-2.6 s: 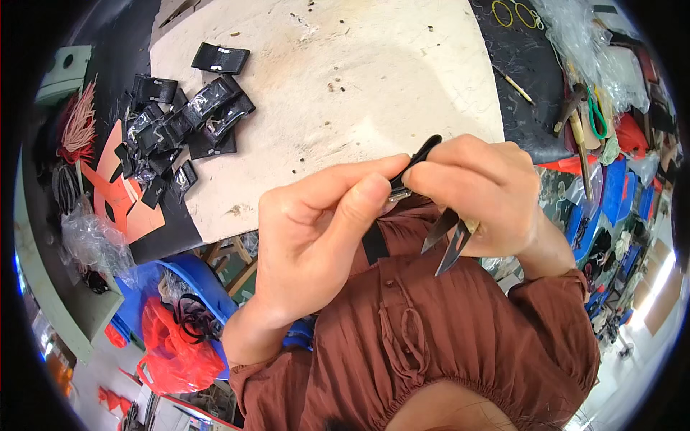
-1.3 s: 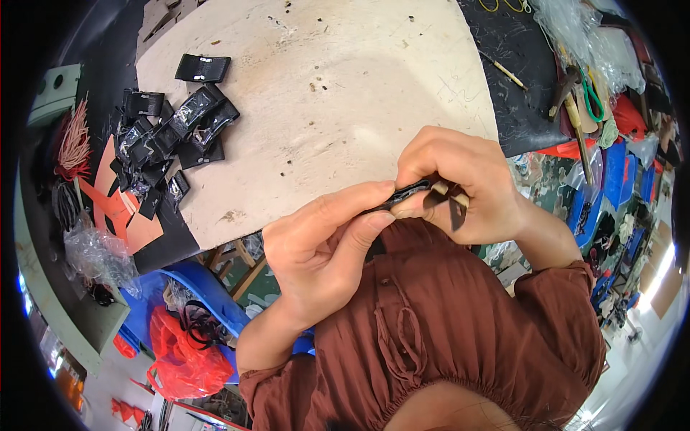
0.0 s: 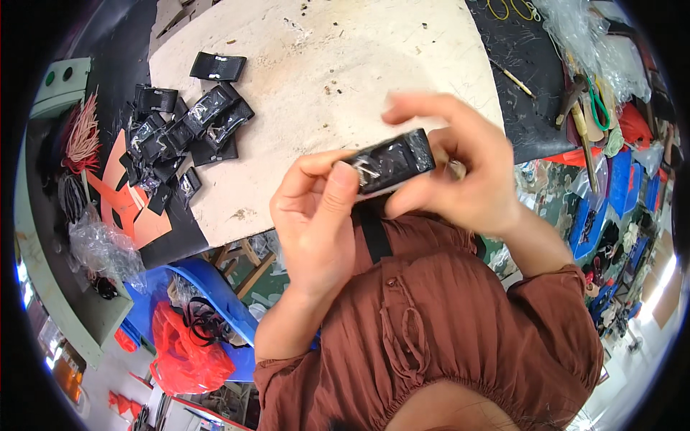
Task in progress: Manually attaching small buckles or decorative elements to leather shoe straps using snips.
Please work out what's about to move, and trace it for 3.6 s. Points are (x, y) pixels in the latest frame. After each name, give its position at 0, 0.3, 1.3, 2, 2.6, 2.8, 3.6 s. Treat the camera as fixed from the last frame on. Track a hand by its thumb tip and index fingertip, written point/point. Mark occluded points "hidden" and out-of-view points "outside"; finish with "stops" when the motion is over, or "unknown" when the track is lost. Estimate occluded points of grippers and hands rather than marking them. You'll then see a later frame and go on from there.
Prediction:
black leather strap with metal buckle: (386, 164) (388, 167) (386, 177) (382, 194) (389, 205) (391, 204) (388, 192)
thread snips: (456, 168) (469, 131) (456, 168) (455, 169) (447, 178) (449, 174) (447, 153)
left hand: (338, 171)/(347, 151) (360, 174)/(359, 148) (374, 198)/(364, 165) (387, 206)/(364, 193) (391, 220)/(367, 202) (393, 219)/(365, 204) (364, 194)/(364, 164)
right hand: (395, 178)/(393, 128) (422, 143)/(406, 137) (404, 187)/(391, 154) (406, 196)/(394, 176) (403, 217)/(396, 196) (402, 214)/(403, 199) (406, 193)/(397, 183)

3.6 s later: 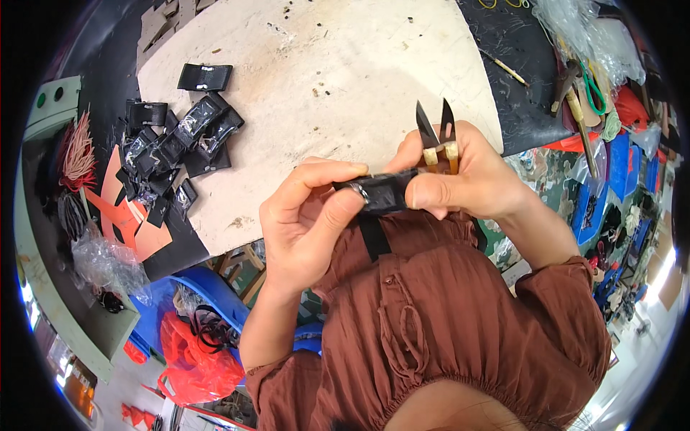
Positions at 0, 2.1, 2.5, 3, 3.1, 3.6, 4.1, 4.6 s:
black leather strap with metal buckle: (382, 193) (395, 193) (391, 205) (388, 165) (386, 170) (382, 192) (368, 180) (366, 175)
thread snips: (440, 149) (430, 160) (436, 163) (450, 131) (444, 137) (452, 173) (452, 217) (390, 144)
left hand: (358, 196)/(356, 166) (377, 210)/(390, 166) (386, 215)/(392, 175) (380, 212)/(354, 155) (366, 204)/(357, 170) (358, 205)/(352, 175) (347, 200)/(336, 154) (347, 189)/(338, 158)
right hand: (400, 193)/(391, 182) (394, 184)/(400, 186) (400, 198)/(410, 200) (420, 149)/(414, 154) (415, 155)/(411, 161) (409, 191)/(398, 169) (405, 201)/(389, 181) (395, 173)/(374, 133)

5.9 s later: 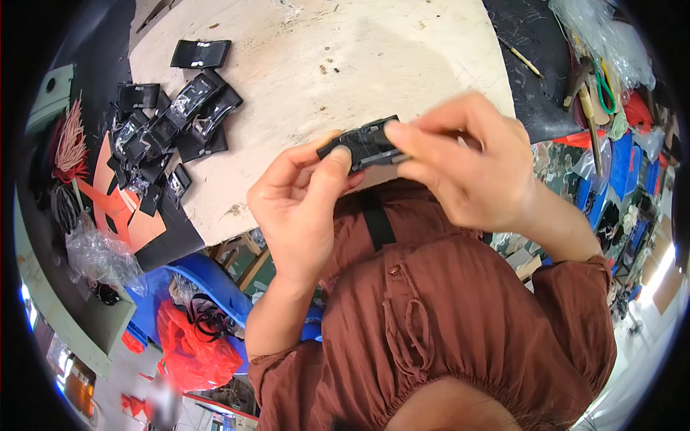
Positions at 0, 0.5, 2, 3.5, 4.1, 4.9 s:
black leather strap with metal buckle: (363, 144) (376, 147) (378, 151) (372, 154) (376, 156) (394, 179)
thread snips: (401, 157) (391, 171) (448, 117) (417, 119) (454, 104) (443, 134)
left hand: (339, 157)/(337, 137) (350, 163)/(347, 142) (391, 179)/(358, 131) (355, 164)/(353, 140) (312, 163)/(338, 141) (389, 202)/(390, 149)
right hand: (411, 162)/(401, 140) (416, 176)/(397, 160) (399, 126)/(401, 134) (377, 130)/(379, 137) (406, 122)/(400, 137) (402, 177)/(409, 180)

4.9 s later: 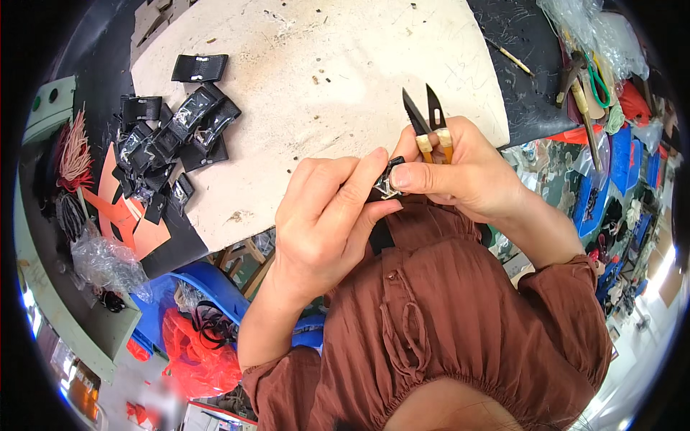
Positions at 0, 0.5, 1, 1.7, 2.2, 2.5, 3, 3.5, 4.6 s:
black leather strap with metal buckle: (387, 181) (392, 174) (365, 133) (362, 148) (360, 145) (372, 157) (377, 146) (324, 134) (347, 142)
thread snips: (432, 136) (459, 165) (442, 138) (414, 98) (391, 167) (401, 175) (381, 170) (420, 138) (407, 166)
left hand: (385, 203)/(382, 152) (376, 185)/(366, 166) (362, 171)/(359, 134) (352, 179)/(348, 153) (348, 172)/(345, 148) (352, 182)/(348, 155) (355, 180)/(353, 146) (320, 161)/(317, 135) (332, 168)/(324, 141)
right hand: (394, 178)/(402, 181) (407, 177)/(409, 164) (406, 162)/(395, 113) (399, 143)/(389, 104) (419, 178)/(407, 158) (412, 171)/(408, 156) (408, 172)/(399, 161) (385, 167)/(396, 147) (416, 182)/(397, 150)

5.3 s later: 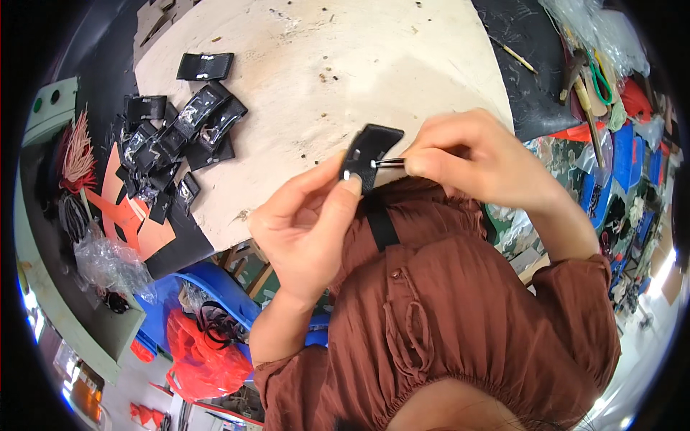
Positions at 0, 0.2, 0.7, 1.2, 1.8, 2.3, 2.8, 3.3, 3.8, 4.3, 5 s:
black leather strap with metal buckle: (369, 156) (355, 141) (379, 139) (381, 142) (377, 140) (374, 139) (380, 166) (388, 189) (359, 145) hidden hidden
thread snips: (397, 163) (414, 157) (386, 162) (387, 159) (386, 161) (421, 143) (457, 125) (442, 143) (420, 105) (385, 22) (396, 43)
left hand: (345, 186)/(336, 155) (335, 174)/(328, 141) (357, 178)/(346, 138) (356, 180)/(348, 139) (362, 178)/(344, 138) (352, 183)/(345, 150) (350, 173)/(356, 139) (366, 175)/(378, 161) (346, 152)/(349, 137) (177, 119)/(167, 108) (401, 53)/(417, 35)
right hand: (418, 166)/(416, 160) (426, 165)/(417, 133) (407, 173)/(401, 150) (410, 174)/(406, 152) (399, 171)/(405, 164) (417, 149)/(405, 171) (415, 135)/(393, 138) (407, 169)/(406, 172) (376, 137)/(383, 136) (403, 47)/(414, 5) (572, 13)/(567, 9)

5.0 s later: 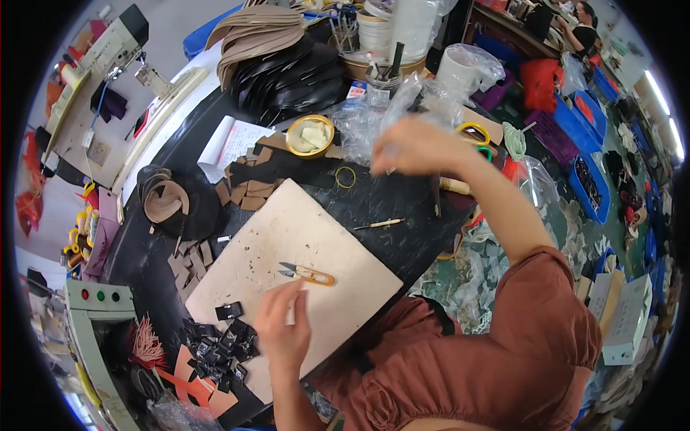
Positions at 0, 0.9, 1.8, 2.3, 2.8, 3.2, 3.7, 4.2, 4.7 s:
clear plastic bag: (404, 113) (270, 146) (159, 335) (165, 366) (147, 347) (157, 351) (148, 352) (151, 342) (156, 341)
bunch of black leather straps: (237, 334) (237, 334) (237, 334) (222, 345) (162, 343) hidden hidden hidden hidden
bunch of black leather straps: (210, 350) (210, 350) (210, 350) (210, 350) (210, 350) (211, 357) (177, 335) hidden hidden
left hand: (299, 294)/(298, 286) (311, 166)/(248, 151) (162, 367)/(142, 363) (176, 361)/(162, 358) (154, 353)/(155, 347) (168, 363)/(148, 353) (177, 364)/(150, 353) (149, 353)/(127, 354) (166, 360)/(142, 357)
right hand: (386, 161)/(388, 155) (276, 20)/(291, 26) (176, 304)/(158, 303) (232, 342)/(209, 346) (145, 343)/(151, 342) (224, 375)/(195, 370) (164, 350)/(161, 341) (148, 333)/(156, 320) (203, 334)/(191, 338)

